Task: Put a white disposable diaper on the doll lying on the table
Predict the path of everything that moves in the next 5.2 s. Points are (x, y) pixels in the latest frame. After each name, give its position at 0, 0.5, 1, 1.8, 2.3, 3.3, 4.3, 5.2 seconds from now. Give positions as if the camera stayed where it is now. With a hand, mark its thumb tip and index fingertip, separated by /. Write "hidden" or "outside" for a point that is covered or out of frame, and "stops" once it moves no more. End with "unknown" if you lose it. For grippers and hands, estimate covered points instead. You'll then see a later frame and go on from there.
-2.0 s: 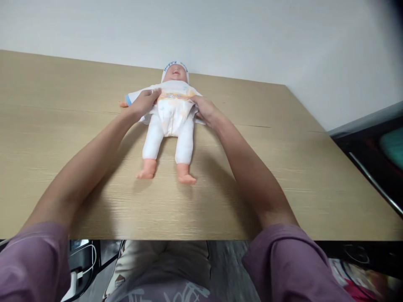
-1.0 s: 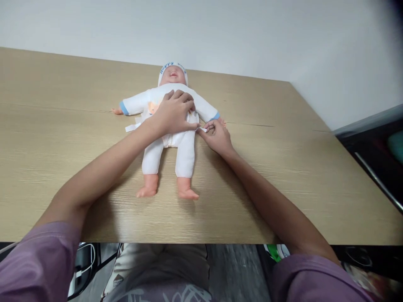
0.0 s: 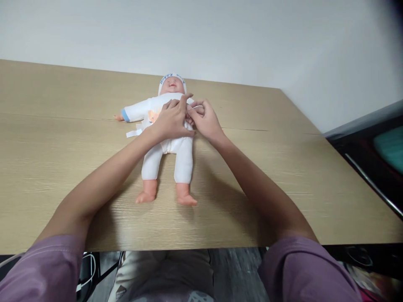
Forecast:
white disposable diaper: (170, 138) (170, 130) (166, 133) (167, 135) (164, 135) (172, 133) stops
left hand: (190, 132)/(197, 98) (165, 115)/(166, 103) (140, 136)/(129, 137) (158, 109)/(152, 112) (154, 116)/(151, 116) (166, 149)/(162, 147) (165, 150)/(156, 141) (164, 142)/(160, 141)
right hand: (184, 105)/(187, 107) (188, 135)/(178, 117) (158, 115)/(154, 109) (155, 112)/(152, 100) (166, 113)/(170, 117) (173, 159)/(173, 151) (178, 153)/(177, 144) (182, 145)/(190, 141)

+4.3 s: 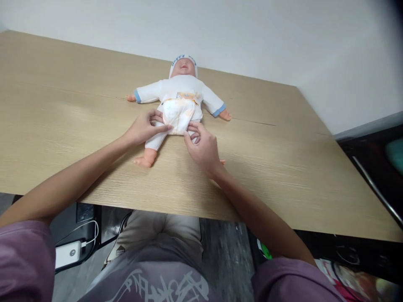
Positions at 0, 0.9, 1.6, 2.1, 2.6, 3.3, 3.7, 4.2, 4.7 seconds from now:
baby doll in white outfit: (180, 107) (180, 107) (180, 107) (180, 107) (180, 107) (180, 107) (196, 130) outside (173, 287)
white disposable diaper: (180, 114) (179, 114) (177, 115) (176, 114) (177, 114) (177, 116) (202, 141) outside (191, 290)
left hand: (173, 128)/(165, 120) (173, 120)/(169, 121) (170, 121)/(166, 121) (167, 111)/(162, 119) (154, 104)/(149, 103) (160, 98)/(151, 90) (163, 117)/(148, 112) outside outside/(122, 282)
right hand: (185, 133)/(185, 125) (189, 126)/(198, 123) (181, 126)/(185, 131) (184, 125)/(188, 128) (207, 125)/(209, 121) (202, 105)/(207, 103) (214, 117)/(217, 114) (207, 262)/(196, 239) (185, 233)/(178, 222)

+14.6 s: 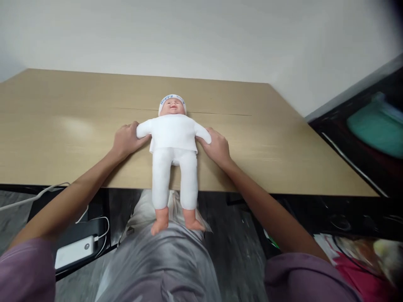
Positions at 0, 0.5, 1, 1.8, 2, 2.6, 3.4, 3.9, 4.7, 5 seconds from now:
baby doll in white outfit: (174, 147) (173, 112) (172, 106) (170, 101) stops
left hand: (150, 135)/(138, 131) (154, 104)/(143, 100) (152, 103)/(145, 95) (140, 106)/(138, 99) (143, 113)/(143, 104) (172, 242)/(164, 228) (174, 233)/(169, 232) (173, 234)/(168, 231) (170, 238)/(163, 224) (173, 236)/(163, 225)
right hand: (196, 135)/(200, 131) (191, 103)/(195, 100) (191, 103)/(199, 97) (193, 109)/(196, 114) (190, 123)/(196, 131) (207, 230)/(221, 238) (189, 219)/(191, 214) (193, 211)/(193, 209) (191, 211)/(191, 211) (191, 210)/(194, 208)

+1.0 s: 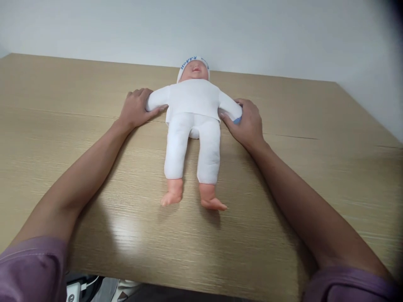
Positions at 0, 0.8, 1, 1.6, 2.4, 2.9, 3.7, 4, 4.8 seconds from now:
left hand: (165, 111)/(154, 97) (146, 117)/(144, 105) (149, 138)/(150, 120) outside/(170, 299) outside outside outside/(169, 286) outside/(169, 291) outside/(170, 290)
right hand: (222, 114)/(233, 103) (231, 131)/(232, 135) (237, 178)/(243, 183) outside (209, 301)/(210, 286) (213, 284)/(212, 273) (209, 272)/(208, 269) (209, 271)/(212, 265) (209, 269)/(210, 262)

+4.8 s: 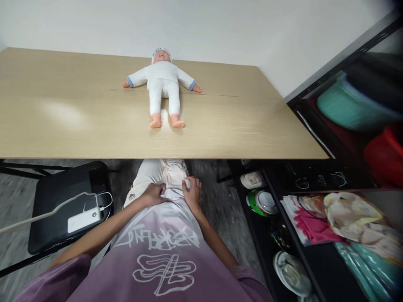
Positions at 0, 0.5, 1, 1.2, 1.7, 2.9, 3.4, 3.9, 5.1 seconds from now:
white disposable diaper: (174, 173) (174, 173) (174, 173) (174, 173) (174, 173) (174, 173) (175, 174) (184, 185) (168, 164)
left hand: (172, 200)/(162, 194) (170, 200)/(168, 200) (170, 203)/(168, 198) (168, 203)/(165, 200) (172, 201)/(169, 202) (163, 198)/(160, 194) (167, 180)/(163, 179) (178, 175)/(171, 181) (164, 184)/(152, 171)
right hand: (185, 181)/(186, 180) (185, 181)/(186, 181) (185, 181)/(186, 181) (185, 181)/(185, 180) (186, 183)/(186, 183) (186, 180)/(188, 180) (179, 174)/(184, 172) unknown

